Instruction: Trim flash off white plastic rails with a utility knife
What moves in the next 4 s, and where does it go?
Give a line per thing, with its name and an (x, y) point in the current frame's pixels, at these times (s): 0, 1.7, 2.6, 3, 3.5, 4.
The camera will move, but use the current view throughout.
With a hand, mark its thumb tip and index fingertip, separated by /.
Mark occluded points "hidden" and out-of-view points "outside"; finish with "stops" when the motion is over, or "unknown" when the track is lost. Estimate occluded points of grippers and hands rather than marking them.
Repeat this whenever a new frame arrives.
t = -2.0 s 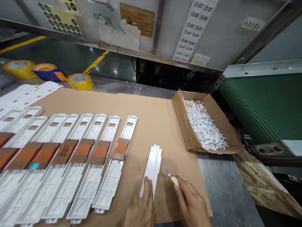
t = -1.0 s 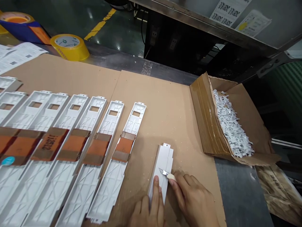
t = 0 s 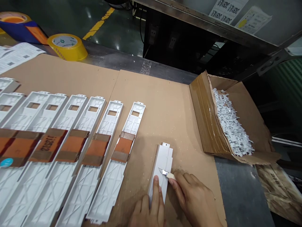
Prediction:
utility knife with cream handle: (170, 176) outside (171, 187) (169, 187) (169, 186) (170, 184)
long white ribbed plastic rail: (161, 173) outside (160, 186) stops
left hand: (158, 209)/(159, 189) outside (155, 222)/(158, 194) stops
right hand: (175, 178)/(175, 181) outside/(209, 226) (175, 194)/(175, 193) (175, 193)/(175, 192) (174, 192)/(176, 191) (174, 187)/(177, 185)

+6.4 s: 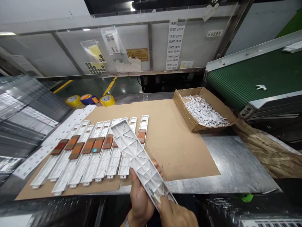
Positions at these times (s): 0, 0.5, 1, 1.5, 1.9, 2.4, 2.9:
utility knife with cream handle: hidden hidden hidden (154, 197) (174, 185) (169, 202) (167, 205)
long white ribbed plastic rail: (143, 168) (142, 169) (141, 167) (139, 166) (151, 195) (148, 223) (145, 224)
left hand: (134, 165)/(153, 161) (135, 167)/(153, 161) (133, 166)/(152, 160) (133, 164)/(150, 159) (155, 169)/(170, 191) (163, 192)/outside (160, 191)/outside

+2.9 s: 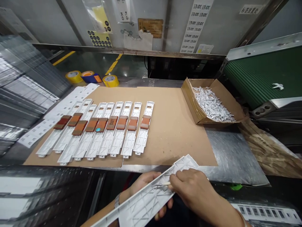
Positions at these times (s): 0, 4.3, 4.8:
long white ribbed plastic rail: (149, 200) (58, 155) (36, 145)
left hand: (164, 174)/(174, 207) (58, 155)/(72, 153) (15, 137)/(42, 136)

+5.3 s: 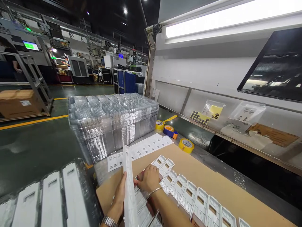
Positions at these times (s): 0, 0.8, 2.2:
long white ribbed plastic rail: (130, 191) (131, 202) (151, 225)
dark red taped weight block: (141, 177) (149, 179) hidden
left hand: (129, 172)/(135, 180) (132, 176)/(139, 185) outside/(149, 215)
right hand: (137, 180)/(148, 170) (148, 193)/(150, 164) (153, 203)/(149, 207)

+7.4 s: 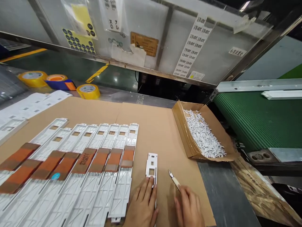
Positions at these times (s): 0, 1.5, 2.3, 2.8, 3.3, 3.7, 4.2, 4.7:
utility knife with cream handle: (176, 181) (159, 170) (159, 168) (159, 165) (158, 159) (160, 161) (159, 164) (159, 164)
left hand: (155, 203)/(158, 186) (154, 196)/(155, 197) (154, 196)/(155, 196) (154, 194)/(154, 199) (154, 195)/(154, 200) stops
right hand: (176, 196)/(177, 184) (161, 169)/(161, 171) (160, 165)/(165, 171) (161, 162)/(164, 164) (159, 156)/(163, 157) (161, 158)/(165, 161) (159, 161)/(163, 163) (160, 161)/(163, 164)

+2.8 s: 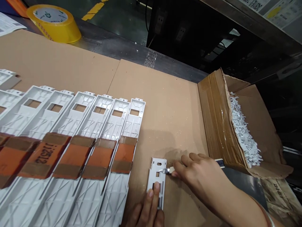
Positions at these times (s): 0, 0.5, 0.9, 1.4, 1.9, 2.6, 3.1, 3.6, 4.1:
utility knife with cream handle: (172, 170) (173, 164) (177, 169) (173, 172) (173, 171) (169, 170) (175, 170) (171, 181) (171, 180)
left hand: (160, 212)/(159, 212) (160, 213)/(159, 213) (161, 214)/(159, 213) (161, 215)/(160, 212) (161, 217)/(160, 213) (162, 220)/(161, 212) stops
right hand: (175, 167)/(181, 171) (175, 160)/(180, 162) (180, 169)/(182, 167) (176, 171)/(179, 169) (177, 172)/(179, 170) (163, 171)/(165, 161) (177, 173)/(172, 165) (177, 185)/(175, 180) (176, 185)/(175, 181)

